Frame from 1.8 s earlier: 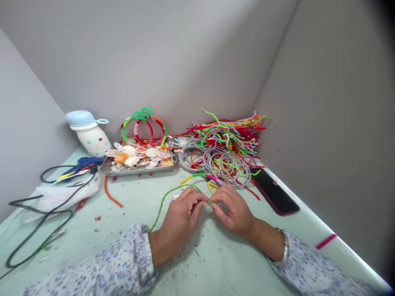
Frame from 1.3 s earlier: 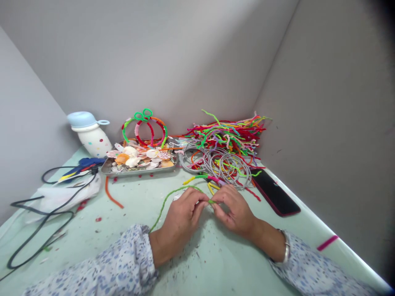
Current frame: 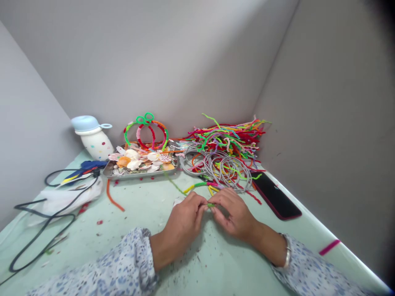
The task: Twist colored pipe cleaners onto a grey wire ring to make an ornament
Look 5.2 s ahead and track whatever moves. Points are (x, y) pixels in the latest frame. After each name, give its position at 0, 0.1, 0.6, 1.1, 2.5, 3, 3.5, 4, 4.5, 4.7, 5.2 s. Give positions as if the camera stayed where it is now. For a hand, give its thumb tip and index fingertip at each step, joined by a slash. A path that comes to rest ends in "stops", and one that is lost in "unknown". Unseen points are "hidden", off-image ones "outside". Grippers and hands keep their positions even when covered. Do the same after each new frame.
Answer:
lime green pipe cleaner: (187, 196) (184, 195) (177, 197) (170, 205) (181, 196) (190, 194) (186, 207) (177, 222) (186, 206) (189, 201) (193, 194)
left hand: (204, 205)/(207, 210) (204, 205)/(207, 208) (202, 206)/(209, 206) (203, 206)/(206, 200) (209, 204)/(202, 216) (211, 213)/(213, 209) (206, 205)/(208, 206) (209, 204)/(209, 204) (208, 208)/(210, 207) stops
right hand: (214, 208)/(209, 205) (214, 208)/(210, 206) (215, 205)/(211, 205) (215, 206)/(210, 205) (214, 205)/(211, 206) (224, 194)/(221, 192) (224, 199)/(219, 198) (217, 206)/(213, 205) (217, 208)/(211, 209) stops

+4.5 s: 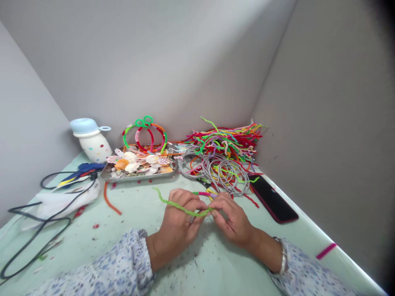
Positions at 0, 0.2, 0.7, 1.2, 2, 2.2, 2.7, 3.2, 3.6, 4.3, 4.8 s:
grey wire ring wrapped with colored pipe cleaners: (203, 197) (203, 196) (204, 196) (204, 196) (203, 194) (203, 193) (204, 191) stops
lime green pipe cleaner: (184, 210) (187, 204) (191, 197) (192, 189) (189, 188) (188, 188) (185, 186) (187, 186) (186, 187) (185, 188) (181, 187)
left hand: (205, 211)/(208, 211) (205, 210)/(208, 209) (207, 209)/(207, 211) (205, 206)/(201, 217) (204, 208)/(197, 216) (203, 209)/(196, 217) (205, 205)/(202, 206) (204, 205)/(210, 204) (203, 204)/(212, 203) (204, 205)/(211, 204) (204, 205)/(208, 206)

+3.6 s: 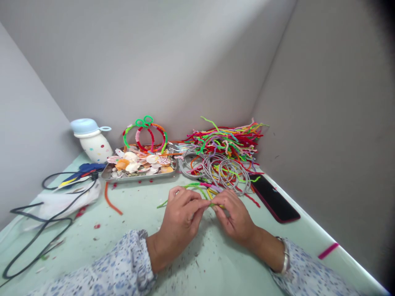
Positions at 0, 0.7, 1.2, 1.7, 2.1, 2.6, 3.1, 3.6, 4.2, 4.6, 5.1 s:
lime green pipe cleaner: (186, 187) (185, 188) (181, 187) (181, 189) (181, 189) (182, 191) (202, 254) (190, 260) (187, 253) (190, 265) (181, 240)
left hand: (204, 204)/(212, 204) (205, 205)/(211, 204) (204, 206)/(209, 206) (203, 205)/(207, 209) (203, 207)/(207, 210) (204, 205)/(205, 213) (204, 205)/(207, 214) (205, 206)/(207, 215) (203, 208)/(208, 209) stops

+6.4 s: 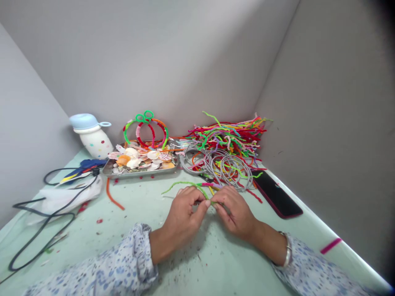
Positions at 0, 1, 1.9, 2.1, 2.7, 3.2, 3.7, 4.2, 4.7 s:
grey wire ring wrapped with colored pipe cleaners: (206, 189) (206, 189) (206, 188) (206, 186) (205, 182) stops
left hand: (208, 201)/(206, 209) (206, 197)/(202, 208) (207, 200)/(209, 199) (207, 201)/(213, 200) (206, 202)/(214, 202) (202, 202)/(217, 200) (205, 204)/(214, 202) (207, 203)/(214, 201) (204, 203)/(209, 205)

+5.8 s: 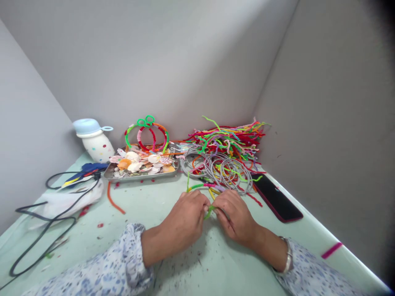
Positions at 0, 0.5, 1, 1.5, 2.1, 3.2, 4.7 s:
lime green pipe cleaner: (188, 190) (190, 192) (206, 206) (199, 199) (190, 211) (179, 236) (188, 193)
left hand: (205, 206)/(207, 214) (206, 204)/(208, 214) (203, 198)/(206, 192) (199, 190)/(193, 188) (200, 209)/(216, 192) (210, 208)/(212, 206) (211, 210)/(207, 212)
right hand: (218, 210)/(213, 210) (218, 210)/(213, 209) (219, 204)/(215, 203) (225, 199)/(221, 197) (228, 198)/(224, 197) (219, 211)/(214, 211) (218, 211)/(213, 211)

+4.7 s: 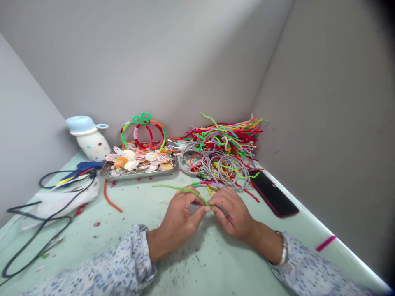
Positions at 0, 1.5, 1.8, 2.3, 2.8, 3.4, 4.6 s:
lime green pipe cleaner: (185, 190) (189, 183) (190, 183) (190, 180) (189, 180) (187, 182) (185, 183)
left hand: (208, 207)/(204, 208) (203, 201)/(201, 207) (203, 201)/(202, 207) (204, 202)/(204, 198) (203, 202)/(211, 201) (204, 200)/(211, 201) (204, 201)/(208, 202)

